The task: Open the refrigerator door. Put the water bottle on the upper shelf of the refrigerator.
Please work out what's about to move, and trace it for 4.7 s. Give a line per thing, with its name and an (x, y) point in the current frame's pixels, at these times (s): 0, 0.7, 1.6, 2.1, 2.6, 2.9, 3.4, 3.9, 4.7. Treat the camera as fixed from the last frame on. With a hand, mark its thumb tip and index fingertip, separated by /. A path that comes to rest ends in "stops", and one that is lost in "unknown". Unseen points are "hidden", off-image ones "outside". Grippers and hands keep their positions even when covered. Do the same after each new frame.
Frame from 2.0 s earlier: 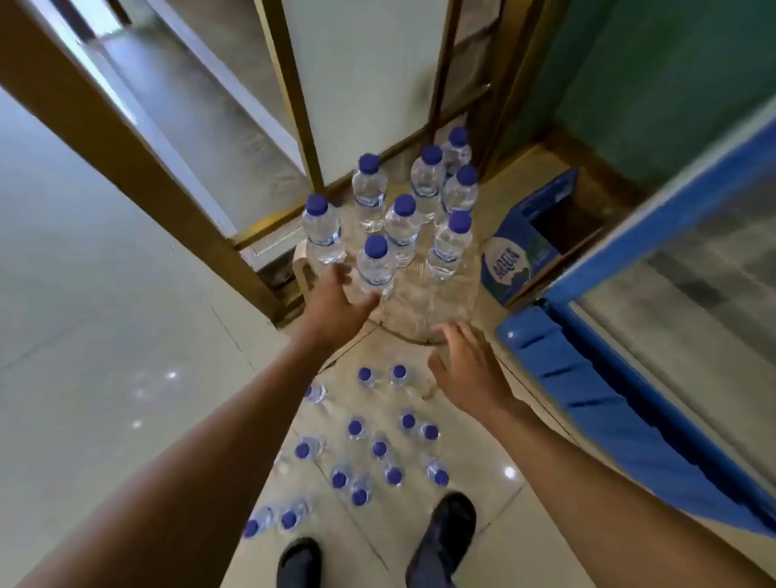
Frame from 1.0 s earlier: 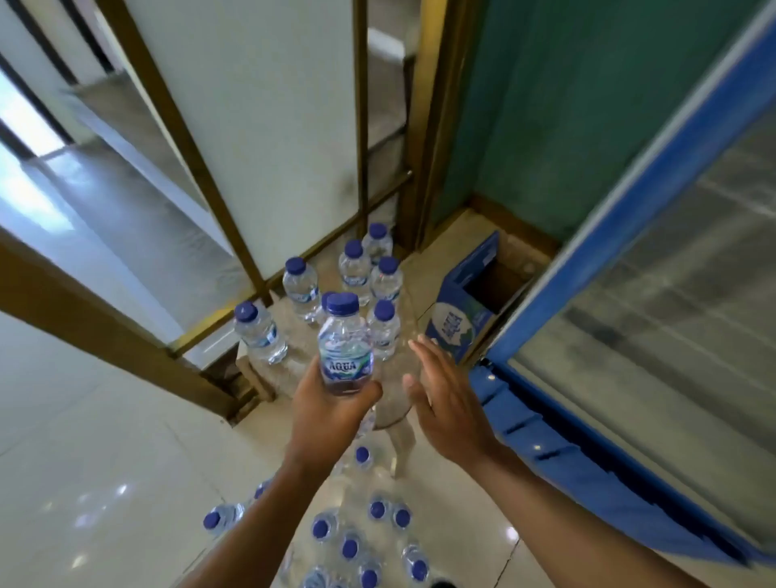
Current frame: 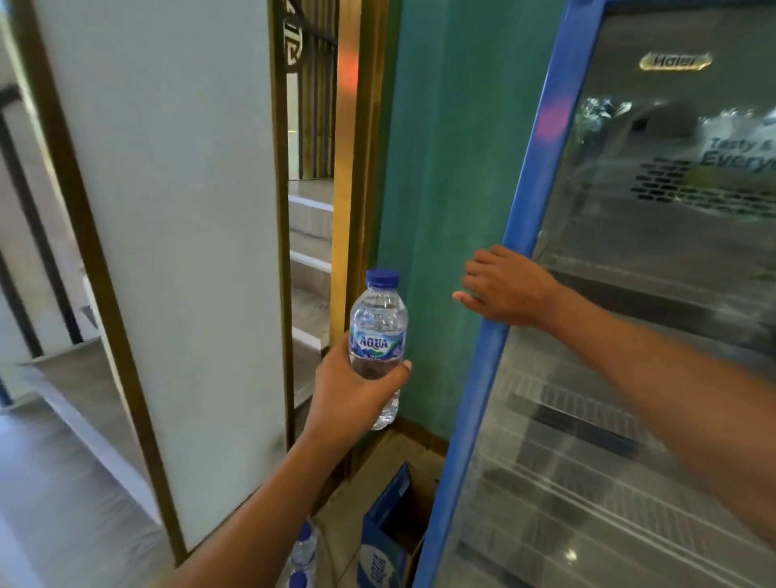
blue-framed glass refrigerator door: (630, 327) (648, 342) hidden hidden hidden hidden hidden hidden hidden
small Aqua water bottle with blue cap: (377, 348) (341, 368) hidden hidden hidden hidden hidden outside (637, 200)
left hand: (411, 366)/(386, 333) (378, 389)/(353, 350) unknown
right hand: (454, 290)/(483, 288) (428, 284)/(489, 297) unknown

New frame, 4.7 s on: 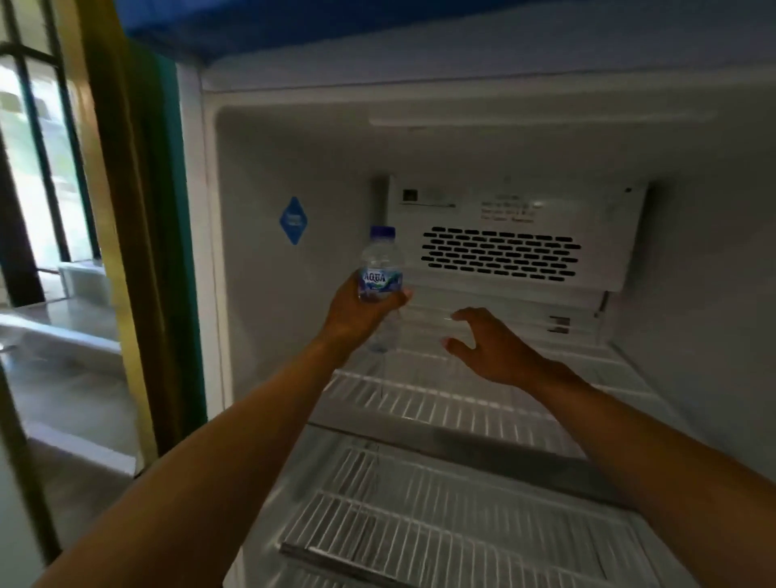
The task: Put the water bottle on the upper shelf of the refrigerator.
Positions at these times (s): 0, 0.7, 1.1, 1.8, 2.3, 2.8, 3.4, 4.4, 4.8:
small Aqua water bottle with blue cap: (381, 286) (387, 301) (374, 301) (361, 304) (357, 302) (357, 302) (339, 282) stops
left hand: (408, 293)/(392, 276) (405, 302)/(382, 281) (387, 261)/(364, 266) (373, 288)/(365, 259) (366, 293)/(359, 259) (367, 293)/(362, 252) (323, 336)/(312, 270) outside outside
right hand: (443, 339)/(452, 314) (427, 355)/(435, 341) (425, 358)/(425, 341) (424, 358)/(424, 342) (423, 358)/(424, 342) (423, 358)/(424, 342) (383, 345)/(382, 314) outside outside

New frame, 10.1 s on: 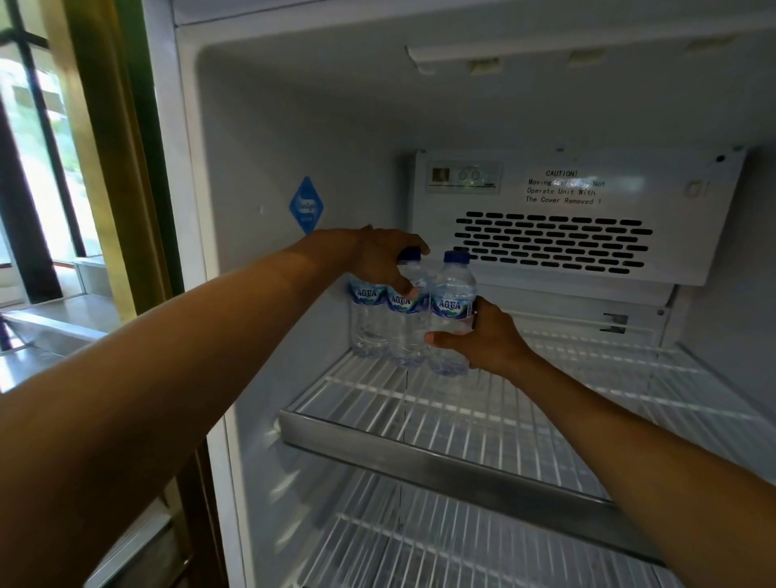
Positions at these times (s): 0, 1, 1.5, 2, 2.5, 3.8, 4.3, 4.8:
left hand: (419, 292)/(427, 246) (383, 319)/(388, 241) outside/(305, 443) unknown
right hand: (424, 336)/(447, 301) (456, 333)/(493, 298) (365, 572)/(380, 444) unknown

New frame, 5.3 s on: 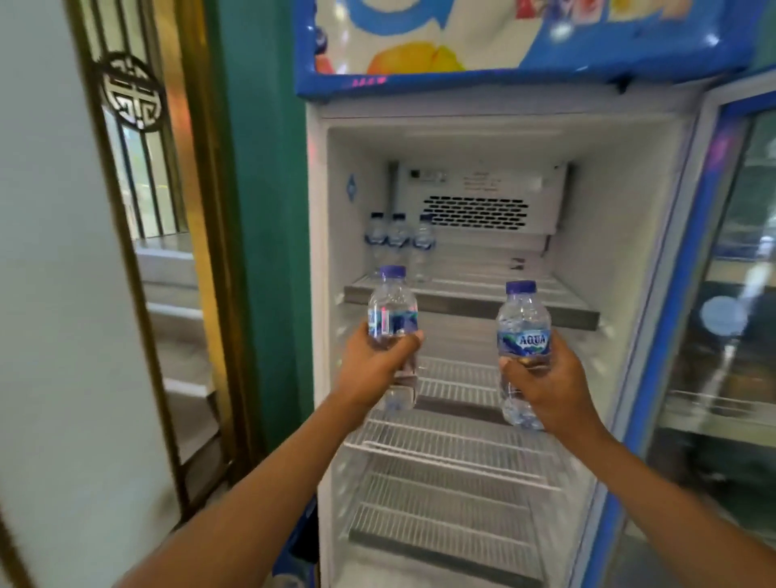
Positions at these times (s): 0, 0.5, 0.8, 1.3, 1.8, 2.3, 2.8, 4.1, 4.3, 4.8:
small Aqua water bottle with blue cap: (393, 336) (466, 236) (461, 251) (455, 257) (456, 256) (445, 250) stops
small Aqua water bottle with blue cap: (524, 353) (535, 249) (521, 248) (493, 255) (493, 257) (493, 255) (493, 257) (475, 252) stops
left hand: (418, 338)/(407, 327) (489, 240)/(469, 224) (482, 255)/(462, 239) (477, 259)/(451, 240) (467, 225)/(466, 222) (458, 224)/(456, 221) (453, 244)/(459, 227) (417, 290)/(407, 281) stops
right hand: (500, 362)/(514, 335) (516, 256)/(533, 237) (504, 254)/(518, 238) (481, 260)/(485, 247) (478, 263)/(485, 251) (480, 262)/(485, 253) (479, 266)/(486, 251) (462, 271)/(468, 255) (460, 272)/(467, 256) (454, 272)/(466, 255)

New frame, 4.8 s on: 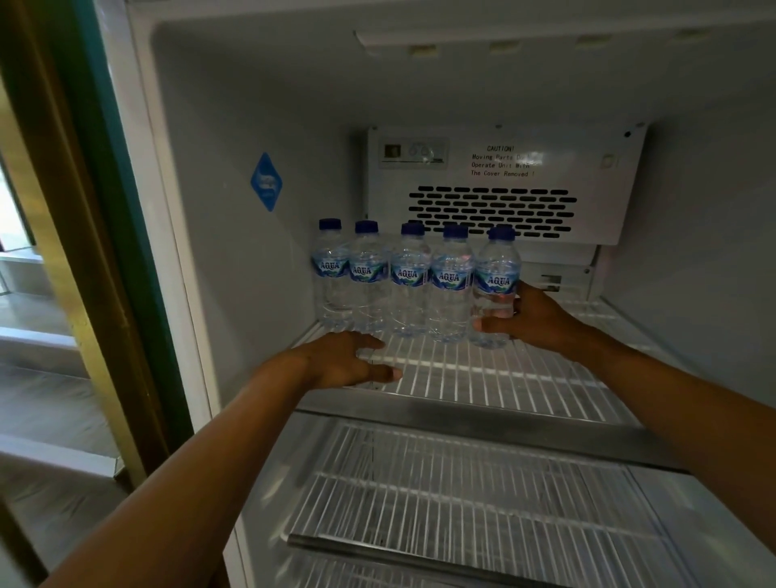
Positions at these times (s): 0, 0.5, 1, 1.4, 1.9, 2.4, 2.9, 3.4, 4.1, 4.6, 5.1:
small Aqua water bottle with blue cap: hidden hidden hidden outside outside outside outside outside outside (626, 279) (554, 301)
small Aqua water bottle with blue cap: hidden hidden hidden outside outside outside outside outside outside outside (644, 289)
left hand: (400, 370)/(386, 338) (397, 351)/(378, 315) outside/(297, 538) unknown
right hand: (469, 328)/(484, 287) (515, 337)/(531, 311) (508, 542)/(492, 483) outside outside outside outside outside outside (746, 357)/outside (616, 291)/(641, 268)

